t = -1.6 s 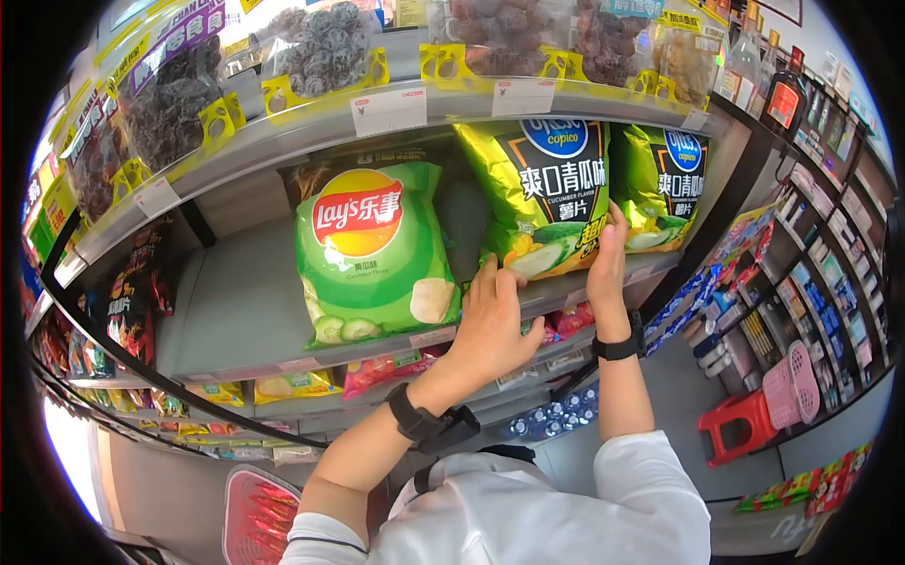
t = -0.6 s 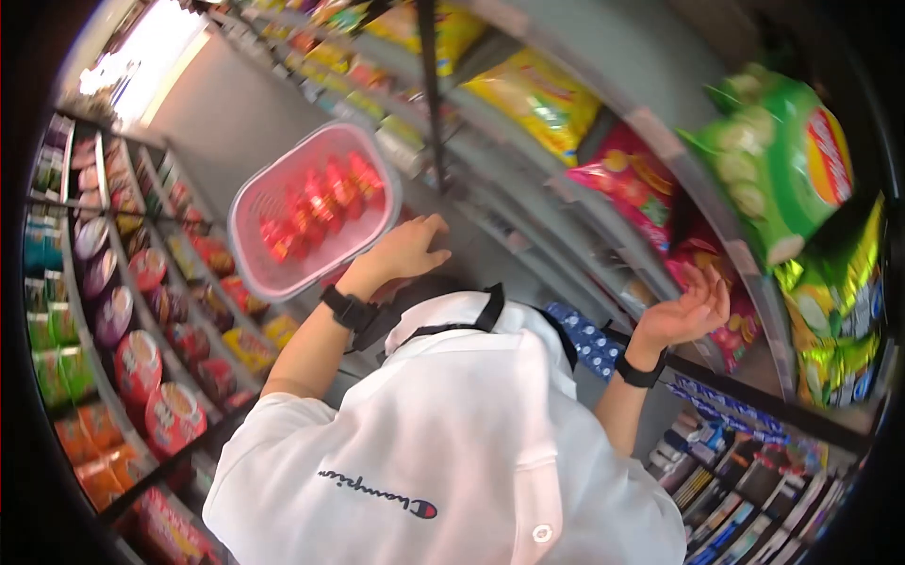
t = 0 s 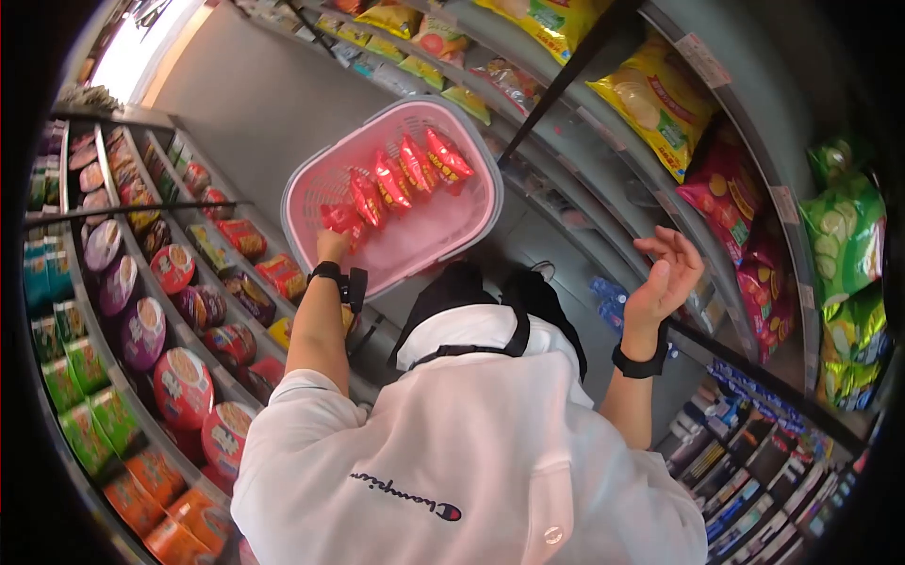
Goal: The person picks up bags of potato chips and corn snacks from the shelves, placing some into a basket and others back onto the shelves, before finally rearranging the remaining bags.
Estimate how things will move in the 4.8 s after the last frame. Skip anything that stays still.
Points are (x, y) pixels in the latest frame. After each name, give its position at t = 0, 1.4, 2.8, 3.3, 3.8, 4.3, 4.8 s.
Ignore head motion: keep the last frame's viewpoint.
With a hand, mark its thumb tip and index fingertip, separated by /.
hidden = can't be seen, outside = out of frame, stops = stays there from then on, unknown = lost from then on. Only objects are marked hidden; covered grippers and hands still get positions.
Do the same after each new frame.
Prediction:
red Cheetos bag: (341, 222) (826, 111) (771, 9) (770, 1) stops
red Cheetos bag: (366, 198) hidden (364, 199) (366, 194) (410, 165) (762, 102) (797, 67)
left hand: (348, 234)/(339, 238) (499, 251)/(500, 223) (379, 203)/(366, 196) (372, 205)/(363, 202) (381, 185)/(381, 187) (605, 234)/(621, 198) (490, 198)/(488, 183)
right hand: (663, 264)/(680, 236) (844, 157)/(825, 124) unknown

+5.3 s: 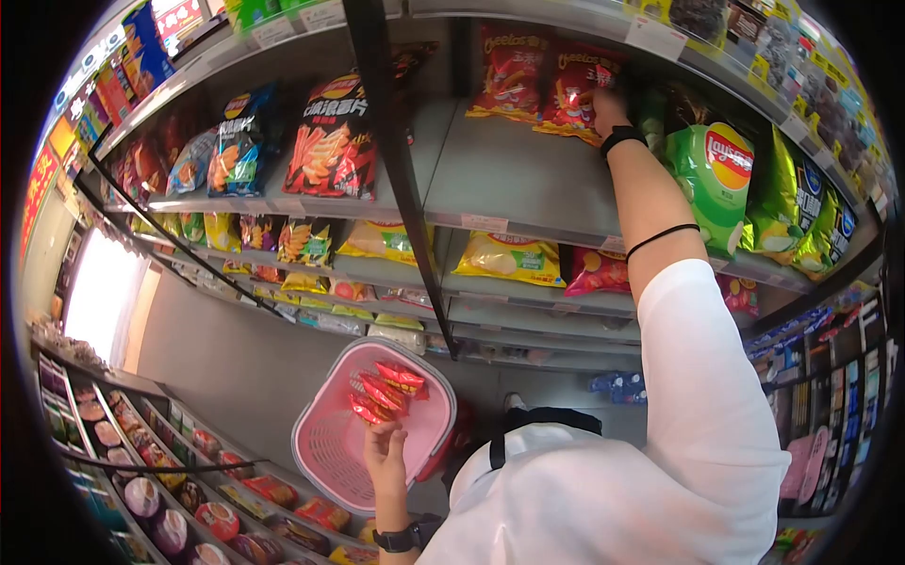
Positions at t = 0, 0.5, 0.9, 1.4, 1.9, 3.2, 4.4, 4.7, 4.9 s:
red Cheetos bag: (371, 410) (371, 410) (368, 409) (363, 421) (391, 375) (521, 144) (515, 122) (513, 113) (513, 113)
red Cheetos bag: (383, 394) (383, 394) (383, 394) (383, 394) (383, 394) (383, 394) (391, 404) (428, 366) (552, 228)
left hand: (400, 432)/(393, 425) (379, 426)/(373, 420) (383, 417)/(376, 423) (356, 428)/(362, 434) (389, 411)/(395, 424) (379, 427)/(374, 418) (342, 394)/(340, 389) (389, 395)/(390, 386) (353, 402)/(336, 390)
right hand: (586, 91)/(587, 85) (568, 73)/(557, 73) (545, 277)/(549, 233) (448, 420)/(446, 388) (424, 424)/(441, 363) (545, 126)/(537, 110) (434, 428)/(426, 363) (464, 410)/(465, 336) (568, 281)/(587, 221)

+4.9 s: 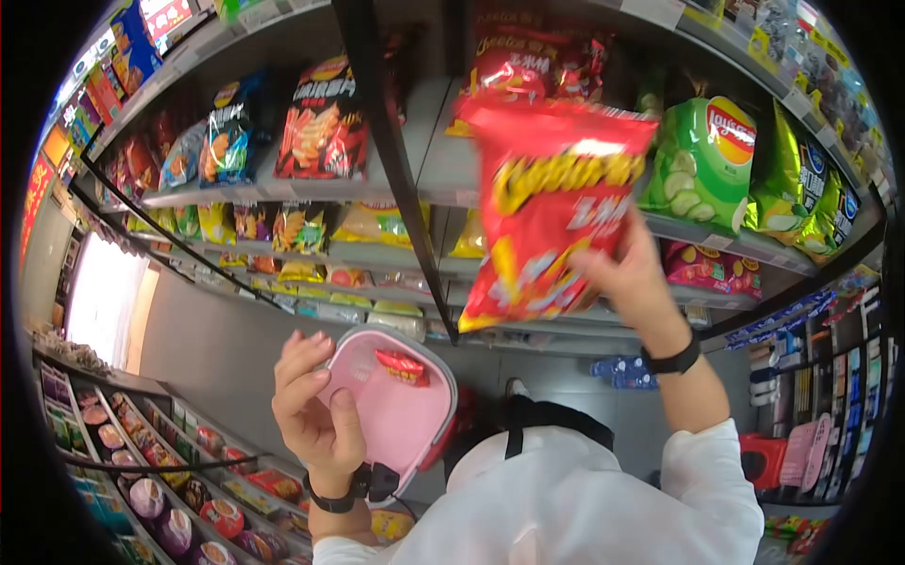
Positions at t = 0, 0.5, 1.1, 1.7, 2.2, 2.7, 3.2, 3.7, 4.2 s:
red Cheetos bag: (552, 205) (587, 95) (582, 103) (583, 113) (603, 105) stops
red Cheetos bag: (403, 367) (403, 367) (403, 367) (403, 367) (399, 362) (375, 389) (451, 345) (576, 99) (567, 100)
left hand: (344, 389)/(325, 375) (371, 381)/(366, 370) (384, 388)/(381, 379) (385, 393)/(383, 389) (403, 354)/(400, 361) (365, 391)/(371, 397) (438, 394)/(469, 398) (541, 236)/(538, 179) (555, 140)/(542, 93)
right hand: (570, 253)/(588, 192) (596, 87)/(602, 85) (573, 97)/(604, 67) (562, 116)/(577, 69) (597, 330)/(635, 286) (503, 371)/(513, 317) (487, 369)/(513, 300) (582, 163)/(618, 116) (577, 145)/(592, 103)

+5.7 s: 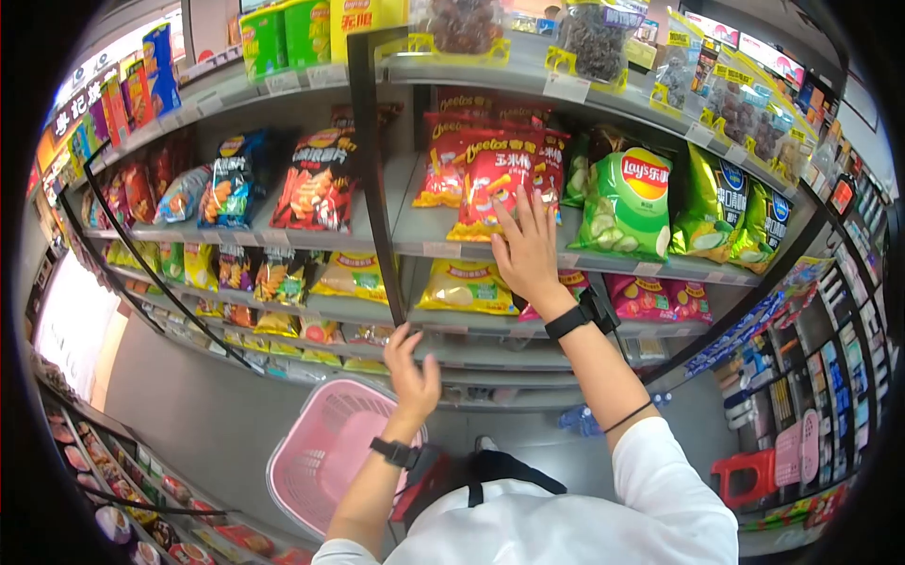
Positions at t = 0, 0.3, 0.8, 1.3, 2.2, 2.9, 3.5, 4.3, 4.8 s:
pink plastic basket: (339, 459) (339, 459) (348, 459) (351, 456) (347, 460) (357, 466) (367, 456) stops
left hand: (429, 359)/(417, 335) (343, 463)/(326, 446) (325, 511)/(305, 498) (333, 498)/(313, 485) (335, 497)/(318, 481) (393, 538)/(375, 523) outside/(407, 561) (626, 359)/(634, 330) (709, 266)/(713, 224)
right hand: (498, 237)/(501, 201) (486, 230)/(493, 191) (472, 205)/(481, 172) (478, 223)/(485, 187) (539, 408)/(562, 381) (622, 396)/(646, 370) (697, 259)/(722, 238) (728, 260)/(749, 244) (728, 256)/(740, 230)

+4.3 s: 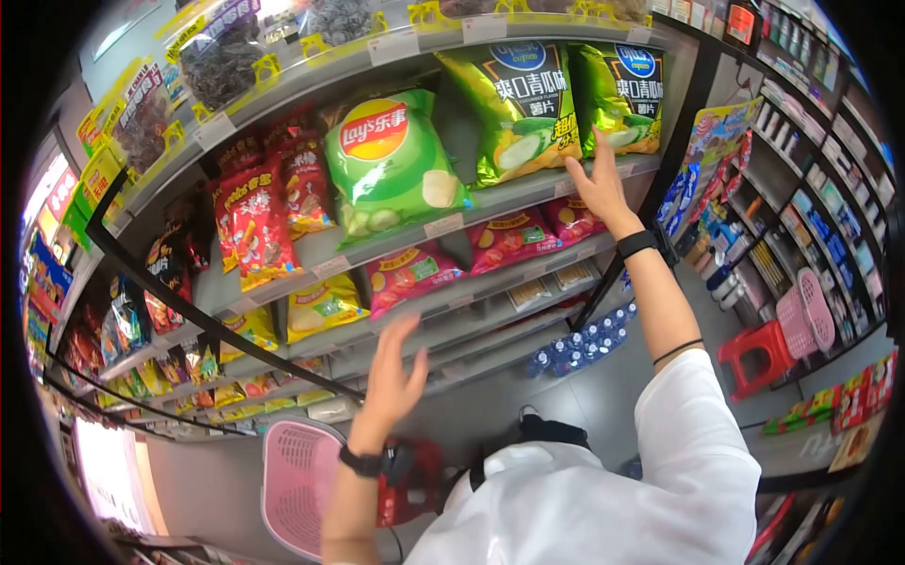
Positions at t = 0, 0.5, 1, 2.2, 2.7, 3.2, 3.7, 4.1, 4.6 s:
green Copico cucumber chip bag: (519, 113) (524, 105) (536, 124) (550, 118) (550, 118) (550, 118) (554, 124) (559, 138) (533, 150)
green Copico cucumber chip bag: (622, 99) (622, 99) (622, 99) (620, 92) (603, 104) (606, 110) (609, 116) (617, 120) (630, 147)
left hand: (423, 353)/(415, 320) (535, 183)/(511, 130) (513, 141)/(491, 117) (615, 156)/(585, 106) (617, 141)/(582, 107) (616, 142)/(586, 110) (528, 127)/(494, 102) (534, 132)/(493, 107) (540, 210)/(506, 176)
right hand: (570, 161)/(598, 127) (569, 156)/(575, 115) (573, 131)/(575, 115) (643, 115)/(653, 103) (628, 95)/(632, 93) (629, 95)/(632, 101) (602, 106)/(609, 88) (588, 114)/(597, 86) (561, 148)/(562, 114)

